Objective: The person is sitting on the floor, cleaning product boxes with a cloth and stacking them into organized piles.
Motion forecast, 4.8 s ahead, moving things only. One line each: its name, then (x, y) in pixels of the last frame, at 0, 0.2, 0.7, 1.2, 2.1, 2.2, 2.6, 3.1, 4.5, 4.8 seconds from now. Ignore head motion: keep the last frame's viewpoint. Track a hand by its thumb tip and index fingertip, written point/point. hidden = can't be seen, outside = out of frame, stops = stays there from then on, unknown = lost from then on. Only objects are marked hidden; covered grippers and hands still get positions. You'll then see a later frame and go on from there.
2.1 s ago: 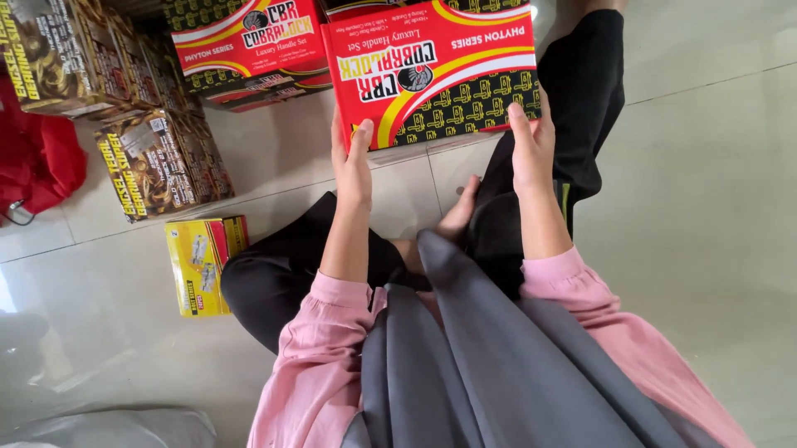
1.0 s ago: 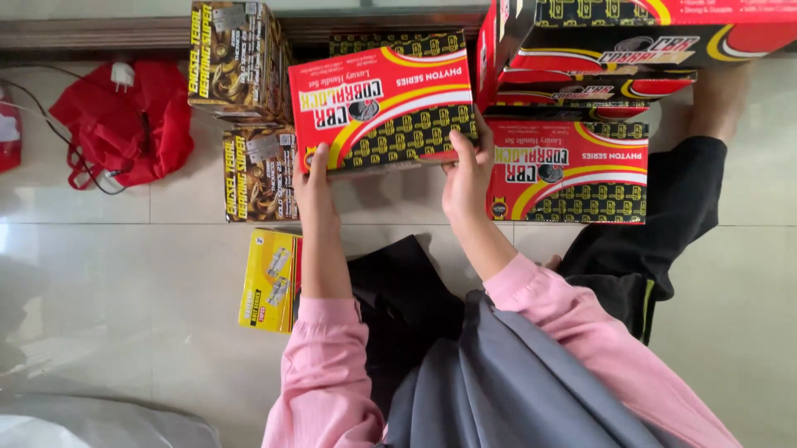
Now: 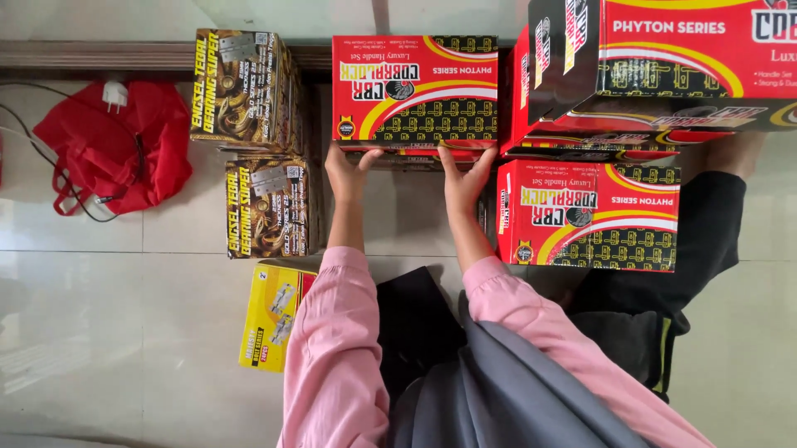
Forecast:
red Cobralock handle set box: (415, 91) (414, 89) (417, 97) (402, 150) stops
red Cobralock handle set box: (589, 214) (589, 214) (589, 214) (589, 214) (598, 224) (599, 220) (566, 287) (434, 218) (405, 89) (411, 87)
left hand: (380, 152)/(348, 137) (377, 149)/(345, 134) (382, 161)/(333, 137) (422, 195)/(385, 174) (539, 236)/(510, 208) (536, 239)/(508, 211) (496, 296)/(472, 267) (357, 261)/(337, 239) (367, 138)/(315, 123) (364, 143)/(313, 126)
right hand: (439, 146)/(493, 131) (429, 150)/(490, 132) (432, 155)/(488, 137) (446, 180)/(473, 172) (643, 252)/(652, 230) (637, 253)/(651, 232) (612, 317)/(624, 288) (515, 239)/(521, 206) (435, 144)/(495, 121) (441, 143)/(501, 122)

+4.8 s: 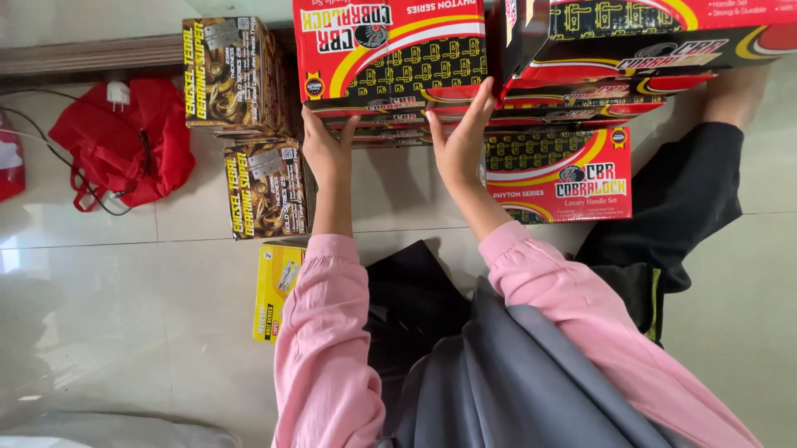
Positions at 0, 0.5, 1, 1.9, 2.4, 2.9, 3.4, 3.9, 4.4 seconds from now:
red Cobralock handle set box: (392, 50) (399, 59) (381, 91) stops
red Cobralock handle set box: (558, 174) (558, 174) (559, 173) (519, 230) (381, 174) (367, 46) (369, 34) (373, 46) (369, 69)
red Cobralock handle set box: hidden hidden hidden (549, 173) (549, 173) (549, 173) (549, 173) (549, 173) (517, 171)
left hand: (356, 116)/(305, 102) (357, 121)/(309, 100) (516, 201)/(478, 180) (477, 254)/(443, 239) (329, 241)/(271, 205) (347, 114)/(269, 72) (383, 88)/(323, 38) (387, 81)/(321, 43) (499, 217)/(467, 184)
right hand: (430, 109)/(489, 81) (438, 136)/(485, 89) (621, 193)/(648, 176) (568, 243)/(574, 232) (485, 210)/(492, 179) (434, 123)/(487, 82) (401, 91)/(404, 53) (410, 90)/(406, 38) (517, 210)/(539, 174)

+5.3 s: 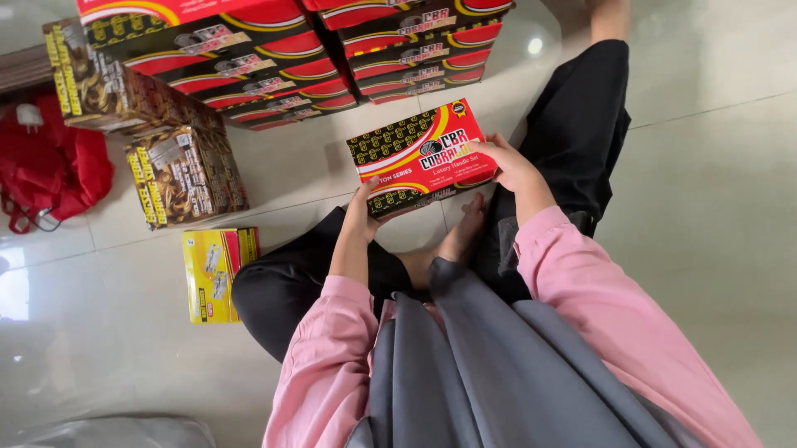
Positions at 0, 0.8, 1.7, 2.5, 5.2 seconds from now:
red Cobralock handle set box: (421, 156) (232, 74) outside (230, 2) hidden
red Cobralock handle set box: outside outside outside outside (430, 33)
left hand: (374, 174)/(371, 180) (139, 204)/(5, 142) (105, 24)/outside (192, 14)/outside (297, 14)/outside
right hand: (464, 139)/(476, 139) (292, 91)/(298, 58) (198, 25)/outside (215, 14)/outside unknown

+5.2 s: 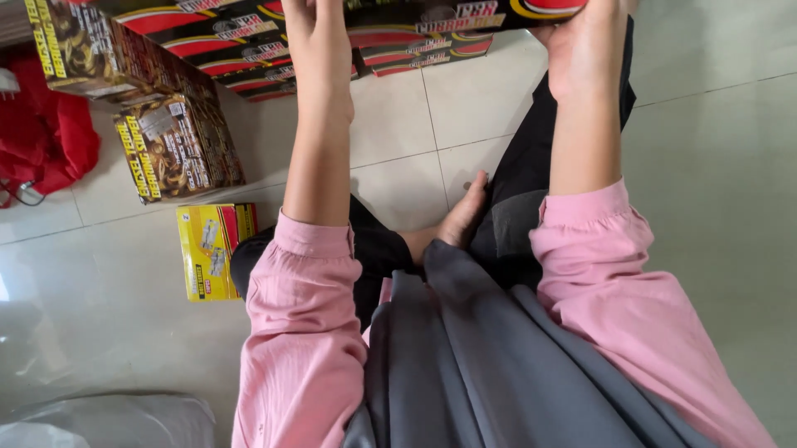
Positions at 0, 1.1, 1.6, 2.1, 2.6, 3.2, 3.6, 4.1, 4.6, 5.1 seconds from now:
red Cobralock handle set box: (455, 12) (403, 173) (393, 175) (388, 176) (396, 170) (391, 177) (396, 172) (394, 175) (403, 175) (405, 179)
dark grey cloth with green trim: (517, 221) (531, 233) (423, 174) (420, 157) (389, 221) (434, 117) (397, 208) (404, 128) (413, 190) (367, 166)
left hand: outside (371, 200)/(363, 204) (349, 192)/(359, 196) (348, 194)/(360, 198) (348, 196)/(363, 205) (348, 191)/(356, 198) (351, 189)/(360, 195) (349, 198)/(366, 204) (354, 193)/(361, 194) (358, 199)/(360, 193)

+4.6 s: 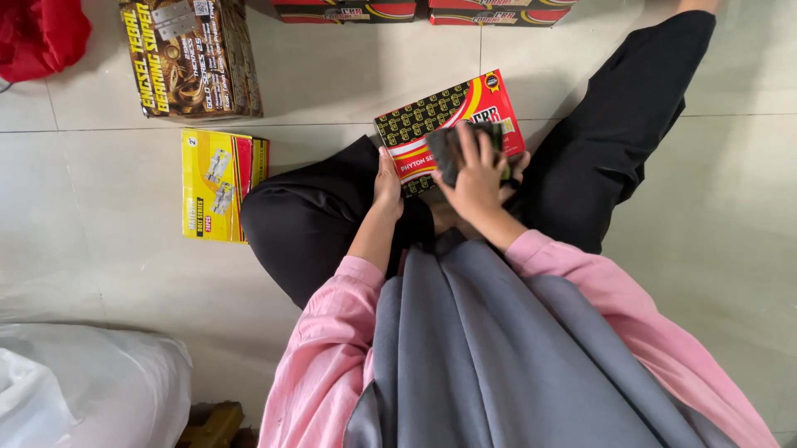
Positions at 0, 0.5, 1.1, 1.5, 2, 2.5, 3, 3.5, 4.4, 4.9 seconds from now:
red Cobralock handle set box: (448, 132) (452, 136) (455, 136) (453, 138) (449, 134) (452, 138) (446, 135) (446, 124) (430, 125) (444, 116)
dark grey cloth with green trim: (463, 149) (415, 113) (466, 110) (445, 111) (506, 110) (431, 166) (496, 106) (536, 112) (486, 72) (427, 153)
left hand: (386, 142)/(387, 146) (391, 149)/(389, 144) (393, 149)/(390, 145) (392, 147)/(391, 142) (391, 146)/(390, 142) (394, 144)/(389, 139) (412, 152)/(398, 152) (404, 146)/(416, 153) (386, 135)/(410, 156) (386, 137)/(412, 152)
right hand: (438, 176)/(453, 136) (378, 126)/(380, 103) (430, 126)/(440, 97) (420, 132)/(421, 103) (478, 133)/(493, 101) (408, 198)/(399, 171) (489, 119)/(506, 93) (524, 120)/(541, 108) (465, 99)/(469, 65) (420, 175)/(410, 149)

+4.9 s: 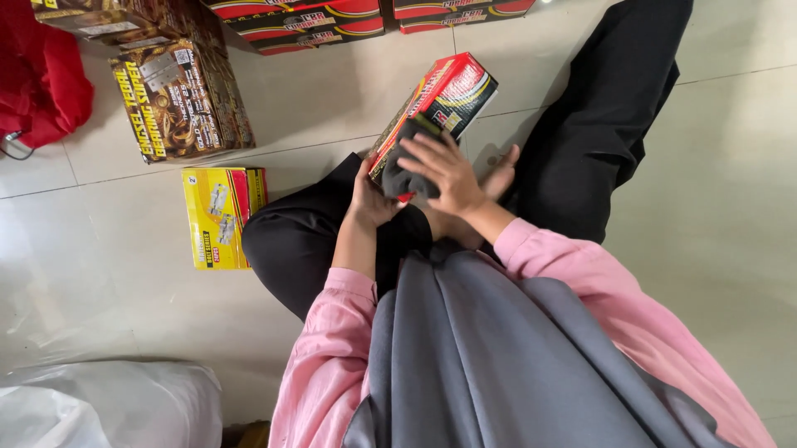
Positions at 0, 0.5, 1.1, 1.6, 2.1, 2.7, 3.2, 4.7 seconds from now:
red Cobralock handle set box: (431, 122) (427, 124) (424, 122) (441, 128) (431, 123) (432, 156) (413, 169) (425, 171)
dark grey cloth with green trim: (413, 162) (452, 113) (443, 113) (518, 121) (518, 117) (477, 182) (515, 170) (424, 120)
left hand: (377, 150)/(405, 160) (376, 149)/(405, 164) (375, 147)/(404, 166) (396, 152)/(406, 164) (400, 164)/(375, 153) (455, 96)/(470, 93) (405, 124)/(425, 113) (400, 97)/(414, 109)
right hand: (410, 183)/(396, 160) (442, 138)/(440, 110) (437, 127)/(431, 101) (504, 81)/(507, 101) (483, 131)/(507, 102) (442, 209)/(488, 165) (496, 180)/(506, 159) (412, 144)/(405, 136)

